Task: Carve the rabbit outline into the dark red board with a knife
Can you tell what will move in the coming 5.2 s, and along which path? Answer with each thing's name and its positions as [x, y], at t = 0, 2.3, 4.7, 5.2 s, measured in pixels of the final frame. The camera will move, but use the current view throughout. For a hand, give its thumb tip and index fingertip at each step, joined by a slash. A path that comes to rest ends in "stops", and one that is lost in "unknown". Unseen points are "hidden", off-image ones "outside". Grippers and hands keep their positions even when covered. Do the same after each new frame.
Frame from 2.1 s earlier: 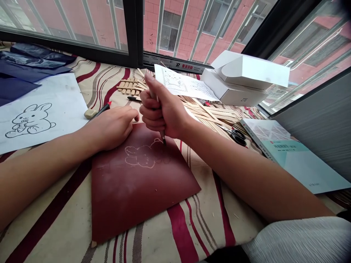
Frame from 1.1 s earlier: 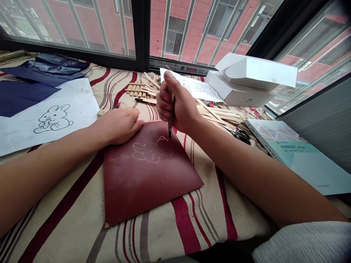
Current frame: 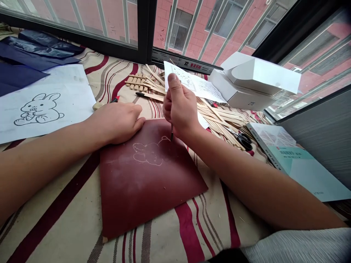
wooden-handled carving knife: [173, 117] [171, 115] [158, 118] [166, 115]
right hand: [166, 56]/[173, 99] [166, 55]/[175, 107] [125, 69]/[156, 112] [150, 63]/[167, 106]

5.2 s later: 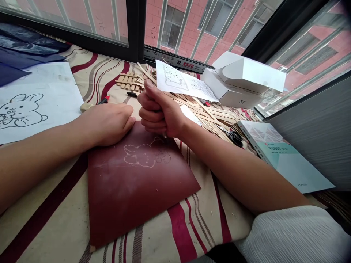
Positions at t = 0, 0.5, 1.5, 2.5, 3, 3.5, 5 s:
wooden-handled carving knife: [156, 115] [158, 114] [151, 117] [162, 116] [152, 116] [158, 117] [150, 118]
right hand: [137, 61]/[157, 106] [140, 51]/[159, 100] [121, 64]/[150, 108] [150, 57]/[162, 100] [121, 64]/[149, 105] [132, 63]/[156, 103] [124, 68]/[146, 109]

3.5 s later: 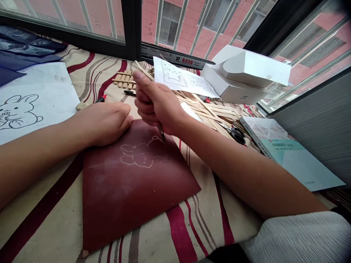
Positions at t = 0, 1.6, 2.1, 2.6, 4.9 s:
wooden-handled carving knife: [155, 115] [146, 117] [146, 125] [175, 133] [155, 111]
right hand: [125, 59]/[152, 100] [116, 64]/[142, 107] [115, 73]/[145, 119] [127, 109]/[162, 123] [115, 64]/[162, 112]

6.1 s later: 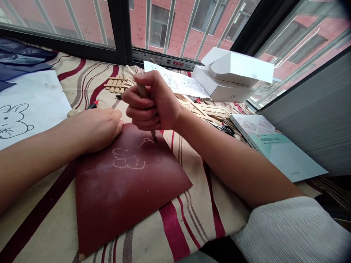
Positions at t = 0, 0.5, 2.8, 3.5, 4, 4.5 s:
wooden-handled carving knife: [148, 110] [145, 115] [143, 110] [156, 116] [142, 112] [156, 116]
right hand: [122, 75]/[152, 101] [118, 62]/[140, 103] [120, 69]/[141, 103] [162, 61]/[159, 101] [132, 68]/[140, 103] [109, 74]/[151, 113]

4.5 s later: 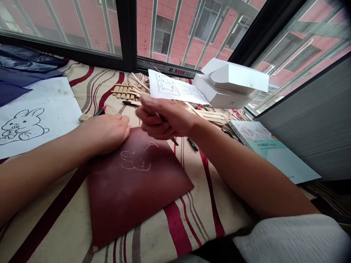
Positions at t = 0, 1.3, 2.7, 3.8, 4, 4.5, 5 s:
wooden-handled carving knife: [163, 123] [180, 137] [180, 123] [170, 132] stops
thin metal carving tool with dark handle: [192, 144] [192, 144] [192, 144] [181, 142] [180, 144] [179, 148] hidden
left hand: [125, 126]/[123, 130] [125, 127]/[118, 130] [112, 136]/[109, 133] [131, 131]/[136, 130] [132, 131]/[138, 130] [133, 131]/[139, 132] [134, 133]/[137, 133]
right hand: [127, 89]/[158, 120] [169, 147]/[178, 153] [182, 131]/[173, 126] [193, 144]/[171, 143] [190, 146]/[168, 145] [191, 152]/[167, 149] unknown

